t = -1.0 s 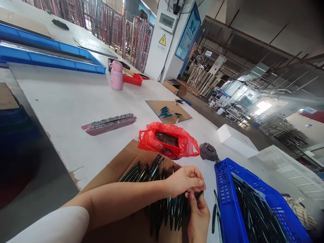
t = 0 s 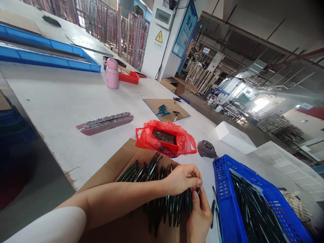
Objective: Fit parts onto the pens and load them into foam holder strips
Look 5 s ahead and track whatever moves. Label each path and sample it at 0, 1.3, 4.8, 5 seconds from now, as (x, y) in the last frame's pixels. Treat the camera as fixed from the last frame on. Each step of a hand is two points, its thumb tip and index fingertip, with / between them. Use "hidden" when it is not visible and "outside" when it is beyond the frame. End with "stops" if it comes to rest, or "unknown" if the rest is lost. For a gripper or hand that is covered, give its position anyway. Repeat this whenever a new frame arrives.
handful of dark green pens: (196, 191) (195, 191) hidden (207, 196)
left hand: (203, 184)/(199, 180) (199, 184)/(197, 184) (178, 155)/(178, 157) (191, 176)/(192, 177)

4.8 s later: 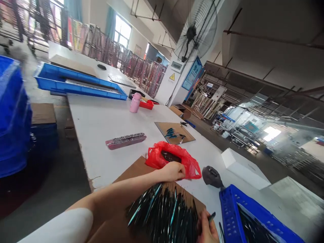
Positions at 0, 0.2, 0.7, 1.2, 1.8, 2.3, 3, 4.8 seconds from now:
handful of dark green pens: hidden (212, 227) (210, 231) (204, 224) (200, 219) (200, 220) (200, 218) hidden
left hand: (184, 175)/(183, 177) (195, 199)/(196, 201) (201, 208)/(201, 205) (207, 210)/(205, 211) (207, 208)/(208, 207) (205, 209)/(208, 210) (205, 205)/(206, 207) (176, 148)/(178, 149)

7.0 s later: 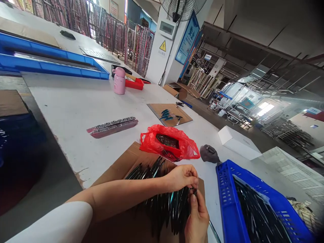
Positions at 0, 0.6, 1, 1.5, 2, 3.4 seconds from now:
handful of dark green pens: (193, 192) (195, 194) (195, 193) (193, 193) (193, 192) (198, 196)
left hand: (200, 182)/(197, 179) (196, 182)/(201, 180) (200, 181)/(201, 182) (201, 183)/(200, 182) (200, 183)/(199, 182) (194, 175)/(194, 172)

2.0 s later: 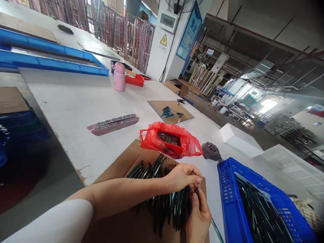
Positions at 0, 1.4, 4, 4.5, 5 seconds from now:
handful of dark green pens: (195, 190) (200, 194) (208, 192) (206, 193) (201, 188)
left hand: (203, 181)/(202, 180) (196, 173)/(196, 170) (187, 169)/(186, 168) (194, 187)/(194, 185) (199, 177)/(199, 177)
right hand: (194, 194)/(196, 187) (199, 192)/(201, 188) (206, 185)/(204, 183) (203, 190)/(203, 187) (201, 191)/(199, 183)

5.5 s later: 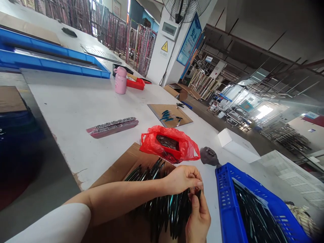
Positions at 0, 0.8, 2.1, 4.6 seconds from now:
handful of dark green pens: (196, 193) (202, 198) (197, 192) (200, 199)
left hand: (205, 185)/(201, 183) (204, 183)/(200, 182) (202, 180)/(198, 180) (164, 170)/(171, 165)
right hand: (195, 196)/(198, 188) (202, 198)/(205, 192) (196, 195)/(196, 187) (204, 198)/(204, 194)

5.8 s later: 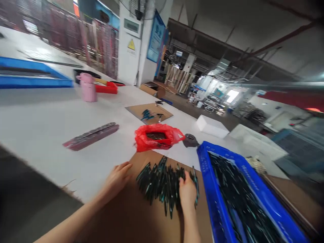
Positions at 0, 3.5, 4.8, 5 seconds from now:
large brown cardboard sheet: (149, 202) (146, 183) stops
left hand: (130, 174)/(132, 166) (155, 136)/(154, 137) (176, 172)/(177, 170) (174, 171)/(175, 170)
right hand: (184, 178)/(186, 172) (179, 165)/(179, 163) (180, 170)/(181, 167) (178, 170)/(179, 168)

